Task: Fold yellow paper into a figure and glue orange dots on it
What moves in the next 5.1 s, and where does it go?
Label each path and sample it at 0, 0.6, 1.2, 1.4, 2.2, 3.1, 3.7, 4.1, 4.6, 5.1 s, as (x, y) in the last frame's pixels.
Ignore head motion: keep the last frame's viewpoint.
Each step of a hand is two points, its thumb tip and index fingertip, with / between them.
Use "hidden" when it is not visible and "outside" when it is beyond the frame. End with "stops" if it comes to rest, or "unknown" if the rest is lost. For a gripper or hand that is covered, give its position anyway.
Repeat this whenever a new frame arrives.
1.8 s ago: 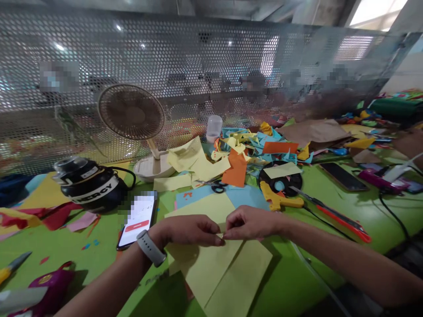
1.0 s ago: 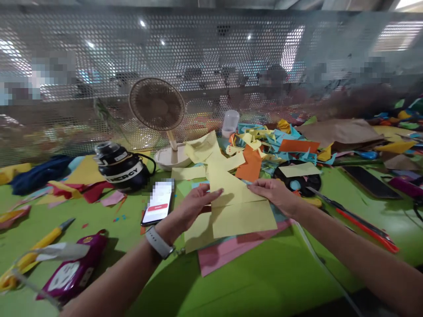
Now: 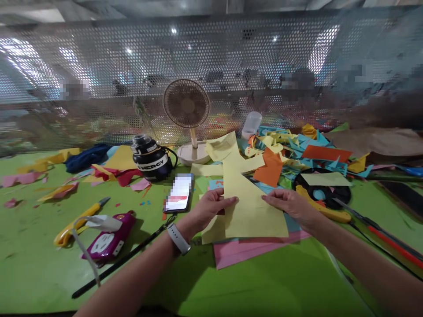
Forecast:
folded yellow paper: (249, 210) (251, 211) (251, 211) (256, 230) (261, 244) (263, 245) (260, 240) (261, 238) (262, 238) (258, 249)
left hand: (240, 200)/(238, 198) (241, 204)/(237, 199) (243, 207)/(239, 203) (247, 217)/(241, 215) (253, 238)/(252, 235) (252, 238)/(251, 234) (251, 233)/(248, 229) (251, 232)/(251, 223) (251, 232)/(251, 229) unknown
right hand: (262, 197)/(266, 204) (262, 197)/(267, 204) (263, 197)/(269, 206) (262, 194)/(264, 207) (252, 185)/(256, 192) (253, 185)/(259, 192) (254, 184)/(259, 189) stops

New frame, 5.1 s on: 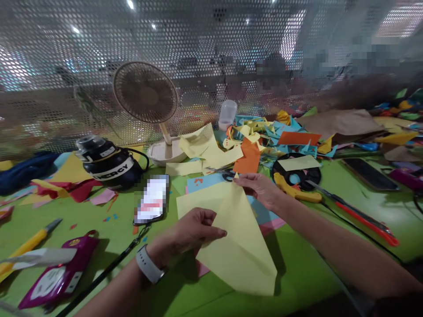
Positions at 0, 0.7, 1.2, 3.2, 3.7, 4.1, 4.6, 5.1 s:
folded yellow paper: (239, 247) (241, 247) (238, 245) (232, 249) (229, 249) (224, 242) (222, 239) (220, 242)
right hand: (234, 181)/(236, 183) (233, 181)/(238, 184) (234, 181)/(239, 182) (235, 183)/(238, 183) (233, 180)/(238, 185) (227, 181)/(233, 186) (224, 183)/(225, 187) (224, 185)/(227, 181)

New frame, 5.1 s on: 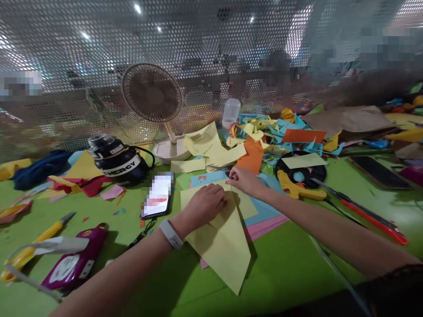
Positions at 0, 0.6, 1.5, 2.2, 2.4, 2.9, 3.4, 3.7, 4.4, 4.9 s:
folded yellow paper: (223, 238) (221, 239) (223, 237) (222, 239) (225, 240) (226, 242) (224, 239) (219, 241) (249, 161) (203, 203)
left hand: (223, 201)/(224, 202) (231, 201)/(230, 197) (230, 202)/(234, 190) (237, 218)/(234, 189) (238, 220)/(235, 189) (232, 200)/(230, 182) (226, 197)/(224, 182) (213, 186)/(212, 175) (201, 191)/(198, 180) (215, 208)/(224, 192)
right hand: (227, 182)/(230, 178) (229, 179)/(232, 176) (235, 229)/(230, 204) outside/(248, 274) (256, 272)/(245, 252) (246, 237)/(246, 223) (241, 308)/(227, 239) outside/(227, 268) (273, 172)/(289, 203) (244, 200)/(258, 153)

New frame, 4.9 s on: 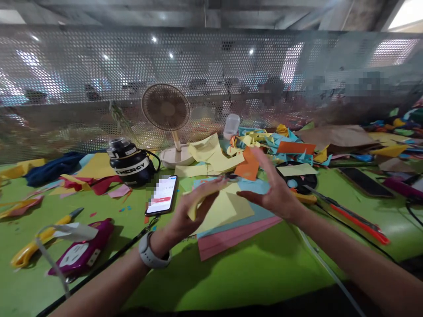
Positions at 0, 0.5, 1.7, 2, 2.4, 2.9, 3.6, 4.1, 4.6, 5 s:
folded yellow paper: (206, 194) (224, 221) (222, 205) (223, 203) (222, 204) (223, 204) (223, 202) (223, 201) (222, 202) (227, 201)
left hand: (217, 198)/(225, 185) (201, 220)/(217, 214) (206, 210)/(199, 215) (206, 208)/(198, 211) (206, 207)/(199, 211) (205, 206)/(198, 210) (204, 203)/(200, 207) (205, 202)/(199, 206) (206, 204)/(200, 199) (224, 243)/(230, 207)
right hand: (241, 193)/(253, 153) (251, 219)/(231, 216) (231, 203)/(244, 206) (231, 201)/(243, 206) (233, 202)/(244, 205) (234, 203)/(243, 206) (232, 203)/(244, 206) (234, 206)/(244, 206) stops

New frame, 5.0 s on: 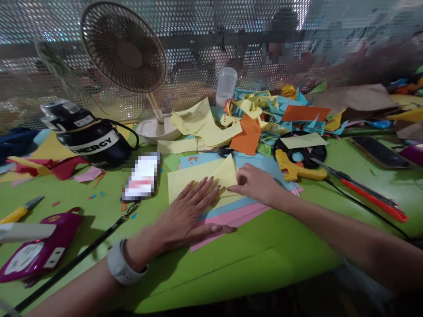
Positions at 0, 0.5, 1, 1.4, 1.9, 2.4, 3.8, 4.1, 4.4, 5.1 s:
folded yellow paper: (221, 181) (222, 182) (221, 180) (221, 183) (218, 179) (221, 183) (217, 189) (219, 185) (221, 185) (219, 188)
orange utility knife: (367, 193) (367, 193) (367, 193) (367, 193) (367, 193) (367, 193) (367, 193) (367, 193) (383, 181) (268, 201)
right hand: (229, 187)/(240, 186) (231, 188)/(242, 187) (228, 230)/(218, 189) (236, 204)/(234, 186) (214, 203)/(227, 205) (235, 199)/(253, 198) (231, 199)/(250, 202) (341, 174)/(345, 166) (360, 176)/(356, 175) (266, 201)/(255, 193)

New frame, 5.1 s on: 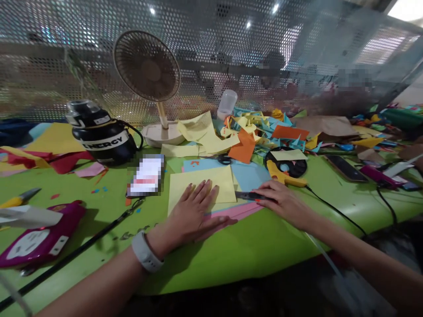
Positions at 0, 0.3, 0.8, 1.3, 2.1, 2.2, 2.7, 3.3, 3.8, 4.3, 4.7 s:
orange utility knife: (262, 197) (264, 204) (263, 209) (265, 203) (255, 205) (252, 204) (245, 209) (240, 208) (234, 209) (224, 209) (222, 223)
left hand: (223, 220)/(220, 188) (223, 221)/(220, 189) (223, 223)/(219, 189) (231, 222)/(220, 186) (219, 230)/(214, 192) (219, 231)/(214, 191) (220, 232)/(215, 192) (210, 197)/(201, 194) stops
right hand: (259, 201)/(250, 194) (255, 205)/(245, 197) (253, 208)/(244, 199) (258, 204)/(250, 198) (251, 207)/(243, 198) (249, 207)/(241, 198) (242, 209)/(233, 202) (240, 209)/(233, 204) (235, 210)/(228, 205) (227, 211)/(220, 205) (223, 222)/(216, 215)

